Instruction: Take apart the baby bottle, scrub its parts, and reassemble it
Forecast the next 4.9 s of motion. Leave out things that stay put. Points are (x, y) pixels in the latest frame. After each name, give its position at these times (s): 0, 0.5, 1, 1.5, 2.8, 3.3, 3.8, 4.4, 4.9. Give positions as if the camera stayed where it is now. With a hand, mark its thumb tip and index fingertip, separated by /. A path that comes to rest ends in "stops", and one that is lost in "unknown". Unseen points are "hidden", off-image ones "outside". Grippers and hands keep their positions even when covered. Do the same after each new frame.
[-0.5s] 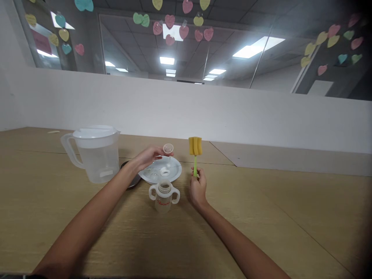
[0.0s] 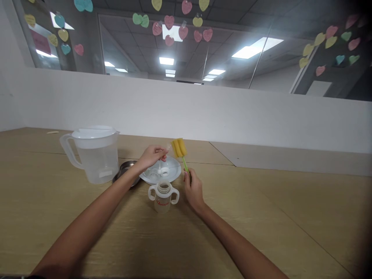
yellow sponge brush with green handle: (183, 157) (182, 156) (178, 160) (169, 169) (188, 155) (186, 156) (182, 158) (183, 160) (174, 165)
clear weighted straw with disc top: (164, 153) (167, 151) (166, 146) (166, 146) (130, 168) (127, 171) (124, 175) stops
clear bottle cap: (152, 173) (152, 173) (152, 173) (152, 173) (152, 173) (152, 173) (153, 170) (161, 149) (166, 153)
left hand: (170, 151)/(168, 154) (169, 149)/(168, 151) (166, 145)/(164, 144) (166, 145)/(165, 144) (132, 159)/(133, 156) (145, 156)/(144, 157) (157, 172)/(159, 171) (162, 148)/(160, 142) (171, 154)/(168, 146)
right hand: (187, 173)/(182, 172) (187, 172)/(183, 170) (184, 174)/(178, 172) (179, 179)/(174, 176) (190, 170)/(188, 169) (188, 171)/(185, 170) (185, 172)/(182, 172) (186, 173)/(183, 174) (182, 177)/(178, 175)

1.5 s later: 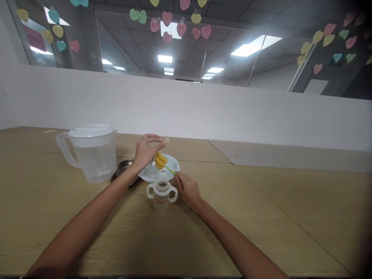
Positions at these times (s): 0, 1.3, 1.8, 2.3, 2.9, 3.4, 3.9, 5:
yellow sponge brush with green handle: (167, 167) (187, 154) (184, 155) (181, 156) (181, 158) (172, 163) (177, 160) (177, 160)
clear weighted straw with disc top: (163, 143) (128, 166) (125, 169) (121, 172) stops
clear bottle cap: (150, 171) (150, 171) (150, 171) (151, 169) (159, 147) (165, 151) (157, 138) (131, 164)
left hand: (164, 143)/(163, 142) (130, 157)/(131, 154) (143, 155)/(142, 155) (155, 170)/(157, 169) (161, 146)/(158, 140) (169, 152)/(167, 145) (158, 139)/(155, 130) (131, 170)/(139, 157)
right hand: (177, 177)/(172, 174) (188, 168)/(186, 167) (187, 169)/(184, 168) (184, 170)/(181, 170) (184, 171)/(181, 172) (180, 175)/(176, 173) (183, 173)/(179, 171) (183, 172)/(179, 172)

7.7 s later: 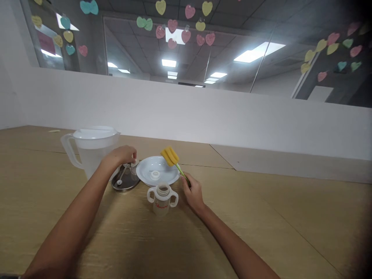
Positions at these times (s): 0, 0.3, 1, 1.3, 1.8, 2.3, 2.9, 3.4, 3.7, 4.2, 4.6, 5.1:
yellow sponge brush with green handle: (176, 164) (175, 165) (176, 165) (177, 164) (181, 167) (179, 172) (173, 170) (176, 168) stops
clear silicone nipple: (134, 163) (130, 176) hidden hidden hidden (132, 181) (132, 181) (132, 181) (132, 181) hidden hidden hidden
white screw ring: (155, 175) (155, 175) (156, 174) (158, 167) (174, 147) (177, 162) (165, 158) (142, 152) (127, 171) (130, 178) stops
left hand: (134, 162)/(135, 160) (132, 179)/(131, 175) (153, 178)/(154, 176) (158, 170)/(157, 167) (172, 147)/(175, 142) (177, 170)/(180, 156) (163, 163)/(167, 152) (141, 158)/(145, 149) (128, 174)/(127, 169) (136, 179)/(131, 175) (134, 183)/(133, 178) (163, 172)/(163, 169)

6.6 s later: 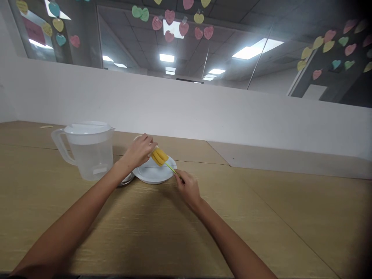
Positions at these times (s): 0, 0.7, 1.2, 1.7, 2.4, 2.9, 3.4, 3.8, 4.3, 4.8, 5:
yellow sponge brush with green handle: (166, 164) (166, 167) (168, 167) (169, 171) (167, 169) (162, 162) (162, 162) (166, 162) (179, 156) (178, 166) (178, 169)
baby bottle body with handles: (144, 149) (154, 151) (162, 157) (162, 156) (159, 157) (152, 149) (146, 146) (140, 144) (150, 149) (165, 178) (170, 194)
left hand: (147, 151)/(156, 146) (161, 156)/(163, 157) (170, 164)/(173, 164) (170, 163)/(172, 164) (167, 161)/(171, 160) (158, 153)/(165, 150) (150, 150)/(160, 145) (142, 147)/(153, 142) (149, 150)/(158, 143) (168, 179)/(175, 151) (173, 196)/(183, 166)
right hand: (176, 174)/(172, 171) (176, 178)/(172, 173) (177, 178)/(177, 175) (176, 176)/(177, 173) (176, 174)/(177, 177) (175, 171)/(175, 177) (175, 170)/(175, 176) (176, 170)/(177, 177) (186, 165)/(186, 172) unknown

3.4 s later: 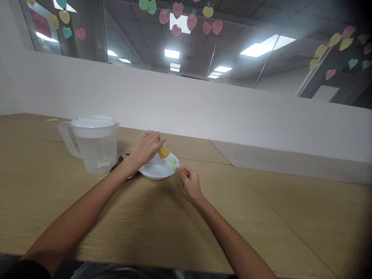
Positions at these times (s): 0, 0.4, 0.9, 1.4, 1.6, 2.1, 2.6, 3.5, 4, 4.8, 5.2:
yellow sponge brush with green handle: (168, 158) (171, 158) (185, 153) (183, 163) (183, 166) (182, 163) (182, 162) (182, 171) stops
baby bottle body with handles: (150, 143) (145, 140) (153, 145) (169, 175) (172, 190) (172, 190) (162, 190) stops
clear weighted straw with disc top: (121, 164) (121, 164) (121, 164) (121, 164) (121, 164) (121, 164) (121, 163) (120, 162) (132, 163) (141, 168) (143, 169)
thin wire straw brush: hidden hidden hidden hidden hidden (160, 163) (160, 163) (164, 163) (161, 163) (139, 196) (136, 192)
left hand: (154, 147)/(164, 142) (146, 143)/(157, 138) (153, 147)/(163, 140) (172, 175)/(179, 148) (177, 193)/(187, 163) (174, 196)/(185, 172) (130, 154)/(130, 157) (124, 162)/(123, 164) (132, 158)/(134, 158) (144, 168)/(147, 164) (145, 170)/(148, 166)
right hand: (178, 168)/(178, 174) (180, 168)/(179, 175) (189, 163)/(189, 170) unknown

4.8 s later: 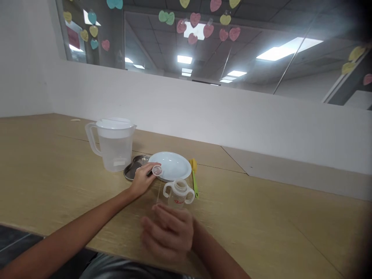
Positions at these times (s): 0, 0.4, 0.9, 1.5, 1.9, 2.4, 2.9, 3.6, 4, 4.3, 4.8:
clear weighted straw with disc top: (155, 170) (157, 171) (157, 174) stops
left hand: (158, 171)/(161, 167) (158, 172)/(161, 168) (158, 172)/(161, 170) (159, 173)/(161, 171) stops
right hand: (147, 235)/(147, 234) (138, 233)/(137, 230) (143, 221)/(141, 218) (147, 216)/(144, 217) (148, 216)/(145, 217) (148, 212)/(144, 213) (147, 210)/(143, 209) (148, 207)/(144, 208) (149, 206)/(146, 208) (150, 206)/(146, 207) (153, 207)/(145, 203)

